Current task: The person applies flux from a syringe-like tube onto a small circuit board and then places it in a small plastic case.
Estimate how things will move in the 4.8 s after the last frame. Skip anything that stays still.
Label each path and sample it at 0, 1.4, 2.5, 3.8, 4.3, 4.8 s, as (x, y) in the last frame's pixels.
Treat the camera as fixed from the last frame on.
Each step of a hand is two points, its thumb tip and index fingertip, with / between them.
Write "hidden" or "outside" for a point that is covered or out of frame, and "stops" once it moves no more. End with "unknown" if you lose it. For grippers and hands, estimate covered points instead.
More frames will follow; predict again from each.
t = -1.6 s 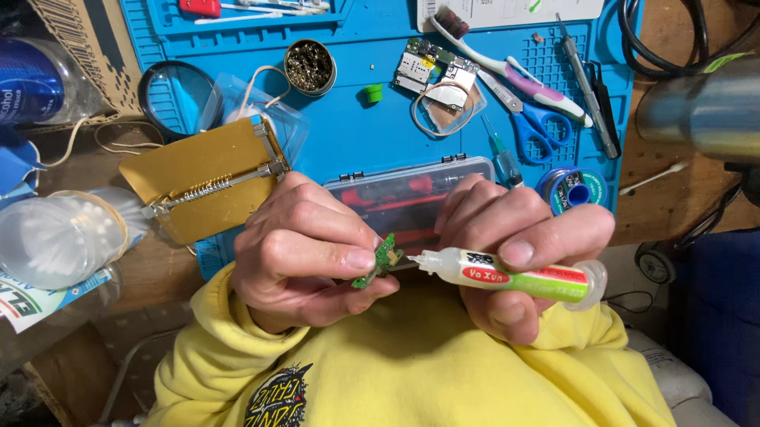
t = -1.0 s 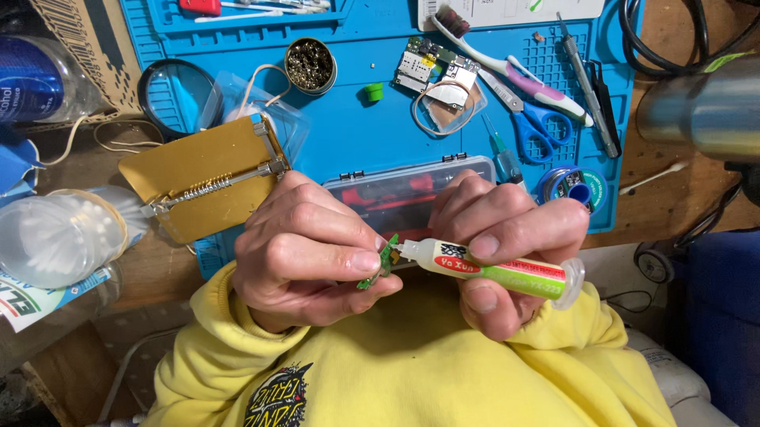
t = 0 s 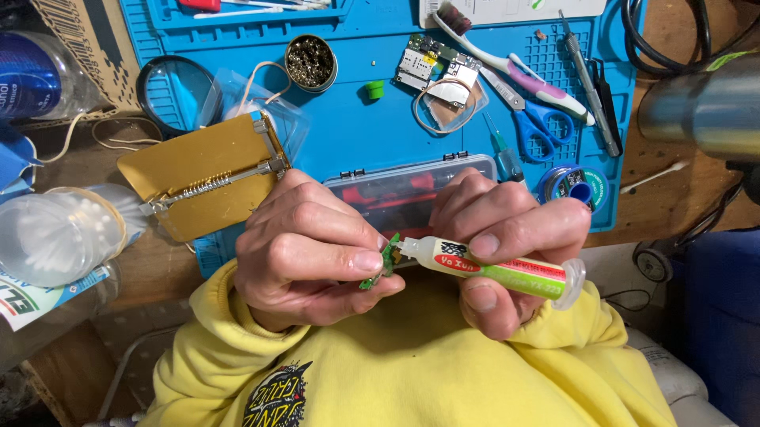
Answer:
flux syringe with red and green label: (493, 268) (533, 124) (384, 1) stops
small green circuit board: (385, 260) (340, 266) (309, 283) (302, 288) (307, 291) (309, 289)
left hand: (403, 282)/(367, 264) (352, 281)/(315, 272) (323, 307)/(284, 287) (313, 310)/(279, 290) (317, 311)/(283, 293) (321, 307)/(289, 292)
right hand: (477, 283)/(495, 247) (527, 159)/(535, 83) (379, 30)/outside (376, 59)/(398, 58) (379, 50)/(410, 56) (393, 89)/(395, 82)

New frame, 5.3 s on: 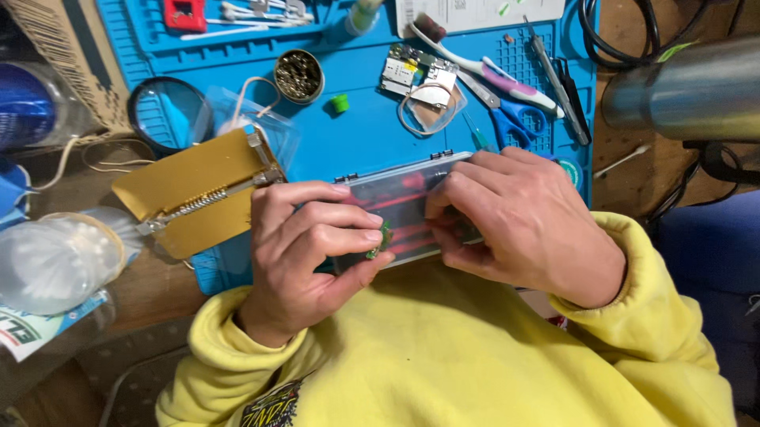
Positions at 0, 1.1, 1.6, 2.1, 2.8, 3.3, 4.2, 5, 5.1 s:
small green circuit board: (380, 240) (385, 234) (398, 241) (401, 247) (401, 242) (397, 225) stops
black curved tweezers: (574, 103) (574, 103) (574, 103) (574, 103) (562, 97) (514, 210) (492, 208) (477, 215) (477, 216)
left hand: (391, 251)/(372, 237) (394, 244)/(376, 232) (401, 256)/(384, 230) (397, 263)/(390, 239) (396, 257)/(386, 235) (392, 233)/(385, 219) stops
right hand: (437, 231)/(446, 214) (451, 224)/(453, 211) (538, 179)/(561, 175) (593, 113)/(605, 92) (568, 117)/(592, 110) (521, 208)/(517, 210) (493, 211)/(497, 198) (476, 219)/(481, 209) (476, 220)/(482, 209)

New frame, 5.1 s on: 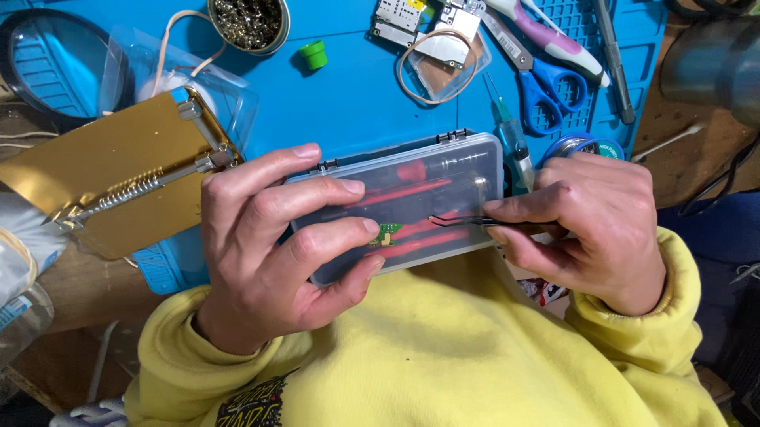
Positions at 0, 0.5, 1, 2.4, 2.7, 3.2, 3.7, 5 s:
black curved tweezers: (490, 221) (492, 222) (475, 208) (460, 233) (458, 234) (456, 231) (454, 232) (454, 238)
tiny metal component: (430, 218) (430, 218) (430, 218) (396, 232) (392, 233) (395, 230) (393, 233) hidden
left hand: (379, 248)/(367, 225) (366, 243)/(360, 220) stops
right hand: (489, 228)/(498, 211) (487, 223)/(491, 212) (469, 216)/(477, 193) (450, 236)/(457, 217) (445, 238)/(453, 218) (449, 232)/(454, 216) (447, 234)/(453, 218) (451, 244)/(453, 220)

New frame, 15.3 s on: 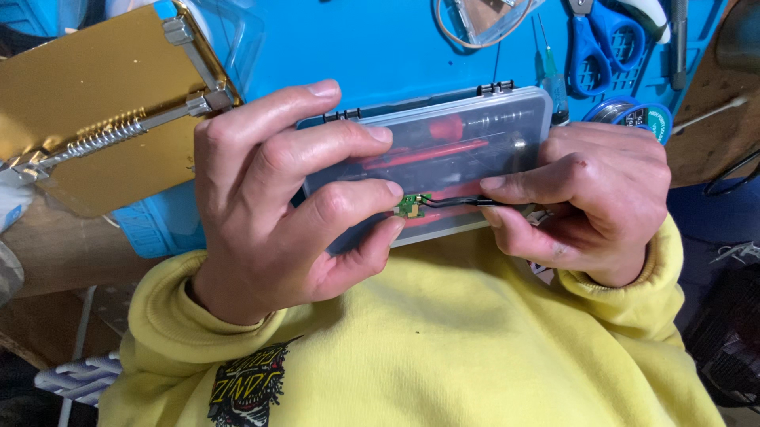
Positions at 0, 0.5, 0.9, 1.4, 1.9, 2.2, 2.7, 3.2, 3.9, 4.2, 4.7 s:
small green circuit board: (411, 205) (410, 207) (411, 205) (415, 211) (409, 231) (408, 231) (414, 233) (419, 234) (423, 238) stops
black curved tweezers: (486, 200) (484, 202) (485, 202) (603, 157) (594, 131) (566, 104) (525, 102) (530, 95) (518, 98) stops
left hand: (398, 206)/(382, 189) (393, 204)/(383, 189) (396, 202)/(382, 188) (396, 213)/(381, 198) (410, 225)/(384, 213) (407, 222)/(380, 221) (415, 223)/(386, 225) (416, 225)/(390, 224) (420, 229)/(393, 227) (420, 230)/(397, 224) (426, 253)/(407, 213)
right hand: (485, 203)/(493, 186) (486, 203)/(491, 188) (486, 205)/(494, 185) (577, 166)/(608, 133) (566, 114)/(567, 77) (573, 103)/(560, 68) (594, 96)/(554, 86) (583, 113)/(565, 91) (438, 229)/(452, 210) (442, 238)/(453, 212) (447, 235)/(459, 215)

